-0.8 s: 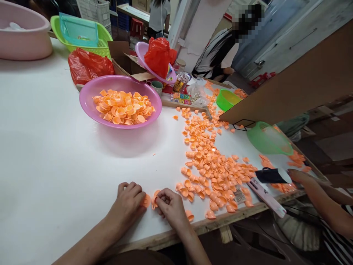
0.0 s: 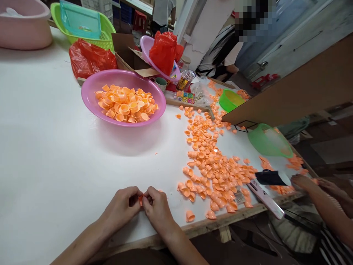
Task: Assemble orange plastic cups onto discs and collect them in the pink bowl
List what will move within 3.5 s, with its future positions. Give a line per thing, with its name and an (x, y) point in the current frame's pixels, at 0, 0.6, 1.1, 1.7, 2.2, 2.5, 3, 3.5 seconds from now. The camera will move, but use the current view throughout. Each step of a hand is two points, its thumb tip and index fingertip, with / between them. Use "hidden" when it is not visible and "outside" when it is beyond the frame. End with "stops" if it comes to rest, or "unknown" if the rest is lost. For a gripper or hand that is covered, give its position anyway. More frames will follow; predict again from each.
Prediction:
small orange plastic cup: hidden hidden (181, 188) (189, 172) (165, 194) (162, 196) (160, 192) (159, 191)
left hand: (142, 199)/(141, 203) (138, 200)/(135, 205) (156, 149)/(157, 142) (152, 197)/(157, 197) (154, 197)/(156, 196) (154, 196)/(156, 196) (156, 194)/(158, 195) (156, 191)/(154, 197)
right hand: (146, 197)/(145, 202) (141, 196)/(139, 202) (187, 190)/(179, 183) (192, 181)/(187, 174) (167, 190)/(167, 194) (164, 192)/(165, 196) (162, 194)/(161, 197) (161, 193)/(161, 198)

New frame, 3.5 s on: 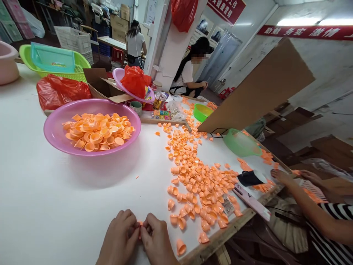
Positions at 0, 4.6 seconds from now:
right hand: (143, 226)/(143, 233) outside/(136, 257)

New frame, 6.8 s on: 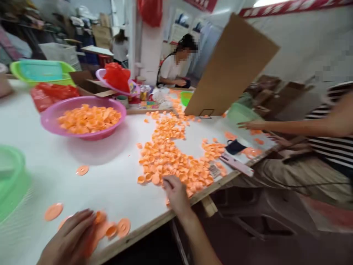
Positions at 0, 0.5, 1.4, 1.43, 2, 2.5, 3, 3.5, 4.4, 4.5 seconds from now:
orange plastic disc: (82, 170) (82, 170) (82, 170) (82, 170) (93, 167) (110, 174) (109, 173) (109, 173) (113, 171) (114, 172)
small orange plastic cup: hidden (91, 214) (95, 196) (95, 195) (95, 195) (95, 195) (97, 196) (126, 191) (127, 173) (125, 167)
orange plastic disc: (54, 211) (54, 211) (54, 211) (54, 211) (54, 211) (54, 211) outside (48, 237) (99, 201) (99, 201)
left hand: (90, 232)/(94, 218) (77, 224)/(86, 212) (86, 205)/(87, 209) (76, 205)/(77, 207) (60, 208)/(66, 212) (40, 235)/(41, 241) outside (54, 227)/(54, 233) (115, 176)/(117, 169) (115, 174)/(118, 172)
right hand: (163, 182)/(157, 179) (107, 233)/(99, 229) (137, 187)/(137, 185) (133, 185)/(132, 185) (95, 167)/(90, 169) (115, 180)/(111, 178) (98, 197)/(90, 199) (128, 192)/(126, 196) (127, 173)/(125, 176) (125, 166)/(124, 169)

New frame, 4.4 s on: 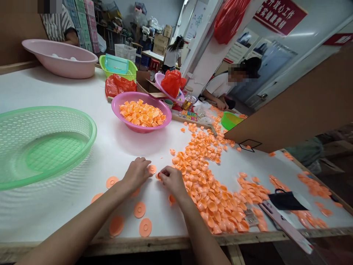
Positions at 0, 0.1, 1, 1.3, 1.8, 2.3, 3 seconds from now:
small orange plastic cup: (159, 176) (158, 169) (153, 170) hidden hidden hidden hidden
orange plastic disc: (135, 191) (135, 191) (135, 191) (135, 191) (142, 182) (141, 184) (139, 182)
small orange plastic cup: hidden hidden hidden (165, 180) (156, 181) (157, 182) (142, 182)
left hand: (149, 174)/(151, 168) (149, 171)/(152, 170) (150, 163)/(152, 165) (154, 130)/(153, 128) (143, 187)/(148, 180) (140, 188)/(143, 182) (140, 185)/(141, 181)
right hand: (160, 176)/(158, 178) (160, 168)/(159, 171) (159, 167)/(155, 167) (169, 183)/(163, 181) (159, 185)/(155, 182) (155, 183)/(154, 181) (146, 184)/(146, 182)

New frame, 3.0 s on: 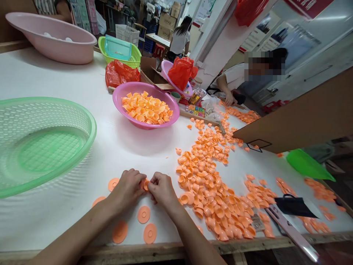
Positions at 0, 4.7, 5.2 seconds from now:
green perforated plastic basket: (41, 144) (74, 138) outside
left hand: (144, 188)/(146, 183) (53, 184)/(51, 160) outside
right hand: (151, 187)/(151, 185) (137, 191)/(143, 170) unknown

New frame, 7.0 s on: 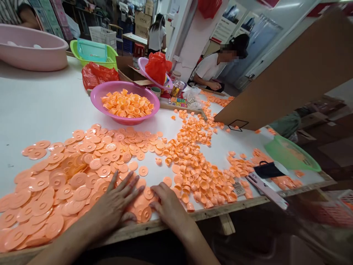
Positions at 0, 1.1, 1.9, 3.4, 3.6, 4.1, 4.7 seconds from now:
small orange plastic cup: hidden hidden hidden (156, 175) (152, 176) (147, 173) (145, 172)
left hand: (134, 213)/(142, 186) (141, 176)/(141, 178) (145, 162)/(145, 165) (143, 178)/(144, 178) (142, 178)/(142, 180) (143, 173)/(145, 175) (143, 171)/(143, 174)
right hand: (157, 201)/(151, 196) (153, 168)/(151, 167) (148, 166)/(148, 168) (160, 175)/(158, 173) (155, 174)/(153, 177) (150, 173)/(147, 176) (156, 166)/(153, 170)

